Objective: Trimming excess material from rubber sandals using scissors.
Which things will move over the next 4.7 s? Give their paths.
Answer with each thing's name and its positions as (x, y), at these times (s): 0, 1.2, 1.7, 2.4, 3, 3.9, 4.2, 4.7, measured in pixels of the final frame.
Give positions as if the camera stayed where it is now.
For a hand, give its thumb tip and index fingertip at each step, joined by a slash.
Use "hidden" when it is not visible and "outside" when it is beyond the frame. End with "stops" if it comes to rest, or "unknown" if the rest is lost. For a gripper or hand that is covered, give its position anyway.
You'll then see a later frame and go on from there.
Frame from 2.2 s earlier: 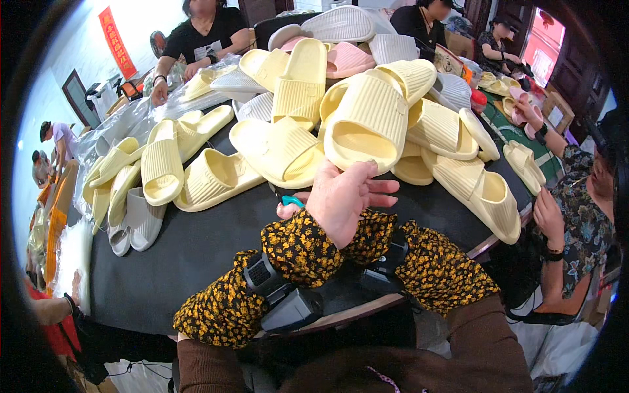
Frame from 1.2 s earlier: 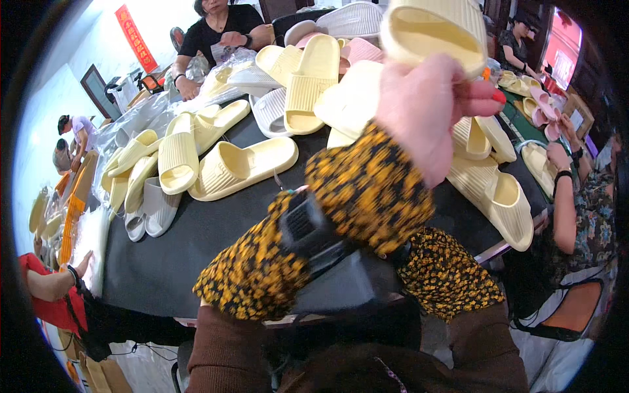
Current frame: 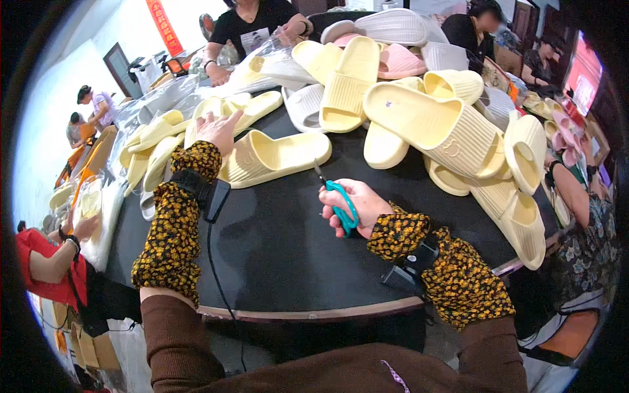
teal-handled scissors: (336, 196) (333, 180) (338, 179) (340, 173) (324, 201) (329, 194) (326, 196) (314, 223)
yellow ribbed rubber sandal: (273, 157) (277, 166) (285, 195) (268, 137) (253, 141) (268, 162) stops
yellow ribbed rubber sandal: (206, 120) (228, 218) (233, 237) (263, 198) (290, 183) (277, 202) stops
thin clear plastic tie: hidden hidden hidden hidden (298, 139) (233, 157) stops
left hand: (226, 136)/(238, 114) (255, 167)/(247, 158) (248, 187)/(248, 180) (239, 165)/(242, 160) (251, 177)/(241, 151) (226, 168)/(228, 167) (226, 166)/(232, 167) (229, 167)/(233, 160)
right hand: (321, 194)/(322, 196) (322, 180)/(323, 172) (326, 178)/(327, 170) (328, 176)/(330, 164) (317, 212)/(326, 181) (316, 206)/(321, 189) (317, 209)/(314, 192) (303, 234)/(295, 228)

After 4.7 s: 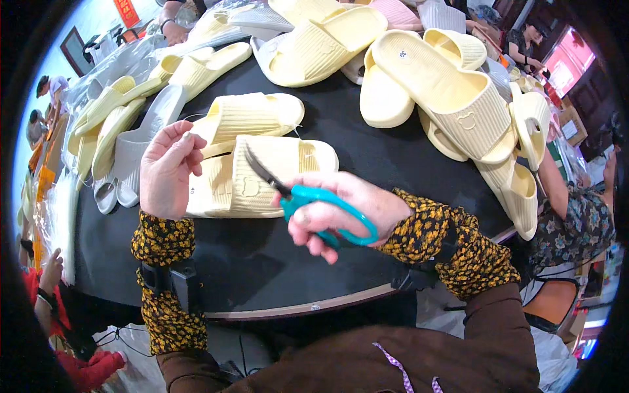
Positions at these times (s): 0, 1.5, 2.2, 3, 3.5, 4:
teal-handled scissors: (307, 200) (284, 202) (309, 185) (322, 160) (332, 142) (325, 154)
yellow ribbed rubber sandal: (244, 120) (244, 120) (244, 120) (244, 120) (262, 116) (226, 85)
yellow ribbed rubber sandal: (258, 177) (258, 177) (258, 177) (258, 177) (277, 179) (269, 143)
thin clear plastic tie: (197, 118) (193, 99) (130, 316) hidden hidden hidden
left hand: (188, 135)/(192, 126) (161, 124)/(165, 116) (110, 314)/(107, 305) (180, 330)/(184, 311) (234, 130)/(244, 132) (205, 136)/(199, 107)
right hand: (296, 218)/(280, 208) (266, 212)/(273, 220) (290, 176)/(278, 175) (307, 163)/(298, 159) (317, 142)/(312, 139) (308, 169)/(311, 138)

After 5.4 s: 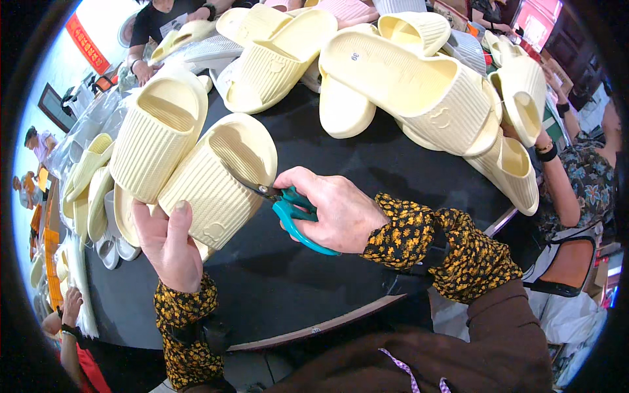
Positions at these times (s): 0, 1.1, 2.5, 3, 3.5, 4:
teal-handled scissors: (285, 204) (287, 199) (337, 161) (340, 153) (328, 176) (295, 191)
yellow ribbed rubber sandal: (157, 142) (167, 139) (141, 184) (139, 193) (142, 168) (171, 148)
yellow ribbed rubber sandal: (218, 184) (223, 192) (195, 222) (188, 231) (210, 219) (213, 227)
left hand: (179, 203)/(150, 170) (190, 210)/(157, 175) (239, 209)/(219, 168) (240, 204)/(218, 171) (238, 213)/(222, 182) (196, 220)/(194, 192)
right hand: (285, 217)/(283, 184) (287, 210)/(284, 180) (321, 181)/(322, 137) (324, 171)/(322, 123) (312, 197)/(311, 154) (280, 216)/(282, 162)

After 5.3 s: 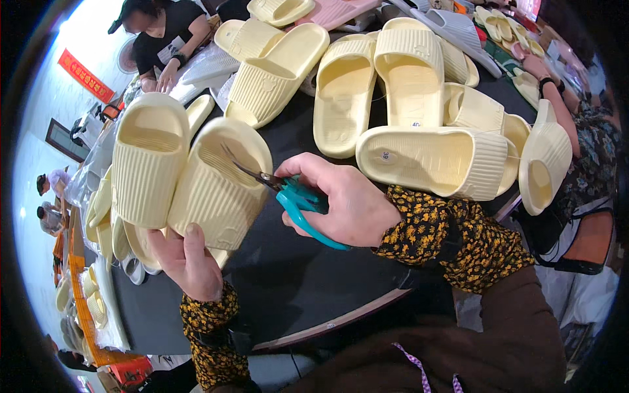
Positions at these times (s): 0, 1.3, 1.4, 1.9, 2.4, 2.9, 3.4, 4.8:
teal-handled scissors: (292, 196) (290, 184) (292, 180) (294, 160) (300, 158) (329, 141) (372, 92) (292, 155)
yellow ribbed rubber sandal: (149, 172) (155, 169) (153, 170) (185, 159) (172, 174) (171, 256) (219, 274) (256, 261)
yellow ribbed rubber sandal: (220, 192) (244, 194) (244, 194) (269, 213) (261, 219) (257, 187) (250, 168) (266, 231)
left hand: (190, 226)/(152, 199) (199, 233)/(162, 199) (198, 235)/(162, 200) (194, 230)/(181, 191) (150, 215)/(163, 207) (132, 291)/(139, 294) (185, 317)/(168, 305) (180, 304)/(179, 293)
right hand: (290, 214)/(284, 176) (290, 197)/(293, 160) (289, 193)/(293, 156) (283, 179)/(296, 139) (290, 173)/(297, 138) (311, 141)/(319, 108) (352, 93)/(357, 67) (284, 166)/(292, 141)

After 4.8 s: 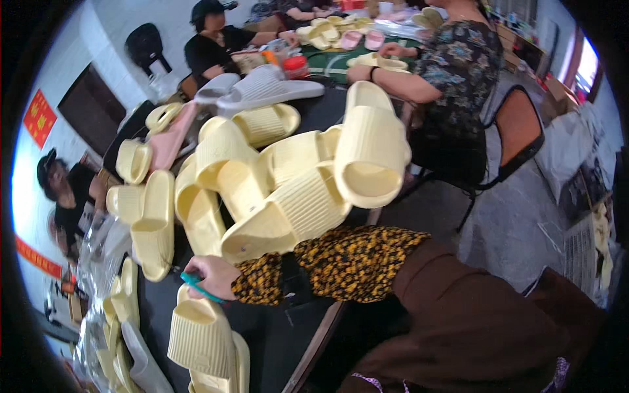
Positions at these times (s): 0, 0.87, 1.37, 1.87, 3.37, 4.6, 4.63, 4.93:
teal-handled scissors: (193, 282) (190, 274) (190, 289) (196, 295) hidden (209, 311) (211, 308) (213, 305)
yellow ribbed rubber sandal: (371, 147) (371, 147) (371, 147) (371, 147) (305, 71) (263, 118) stops
yellow ribbed rubber sandal: (285, 216) (285, 216) (285, 216) (285, 216) (262, 173) (248, 212) stops
yellow ribbed rubber sandal: (239, 362) (139, 343) (228, 163) (309, 117) (309, 117) hidden hidden hidden
yellow ribbed rubber sandal: (201, 342) (118, 289) (211, 142) (312, 80) stops
left hand: outside (125, 390)/(126, 387) (140, 243)/(140, 223) outside (249, 113)/(273, 57) outside/(427, 387) outside outside
right hand: (190, 293)/(188, 271) (175, 269)/(181, 274) (175, 284)/(181, 285) (181, 299)/(191, 296) (205, 333)/(208, 341) (200, 323)/(203, 309) (203, 321)/(207, 307) (206, 319)/(211, 310)

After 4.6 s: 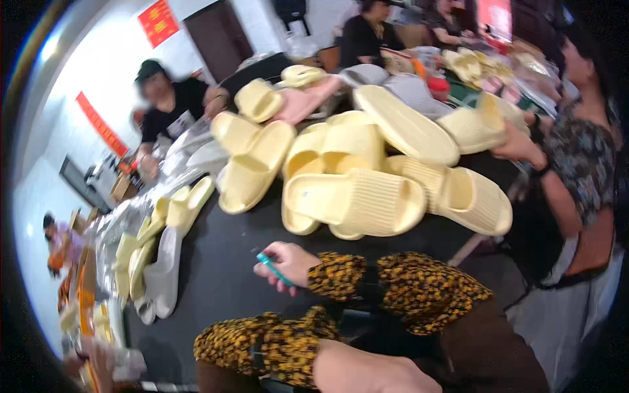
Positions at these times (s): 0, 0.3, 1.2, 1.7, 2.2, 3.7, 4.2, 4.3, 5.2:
teal-handled scissors: (269, 264) (274, 263) (272, 263) (271, 267) (288, 278) (278, 239) (269, 250) (267, 253) (266, 260)
yellow ribbed rubber sandal: (190, 204) (190, 204) (190, 204) (190, 204) (190, 204) (240, 183) (230, 204) stops
yellow ribbed rubber sandal: hidden (149, 219) (149, 219) (149, 219) (149, 219) (193, 254) stops
left hand: outside outside outside/(380, 392) outside (260, 271)/(274, 250) (216, 224)/(212, 215) (219, 249)/(216, 237) (221, 255)/(218, 243) (228, 251)/(228, 248)
right hand: (256, 271)/(264, 260) (261, 271)/(267, 266) (261, 271)/(264, 265) (258, 274)/(265, 268) (257, 273)/(264, 267) (262, 242)/(266, 231) (255, 255)/(264, 245) (253, 257)/(262, 248) (253, 266)/(261, 259)

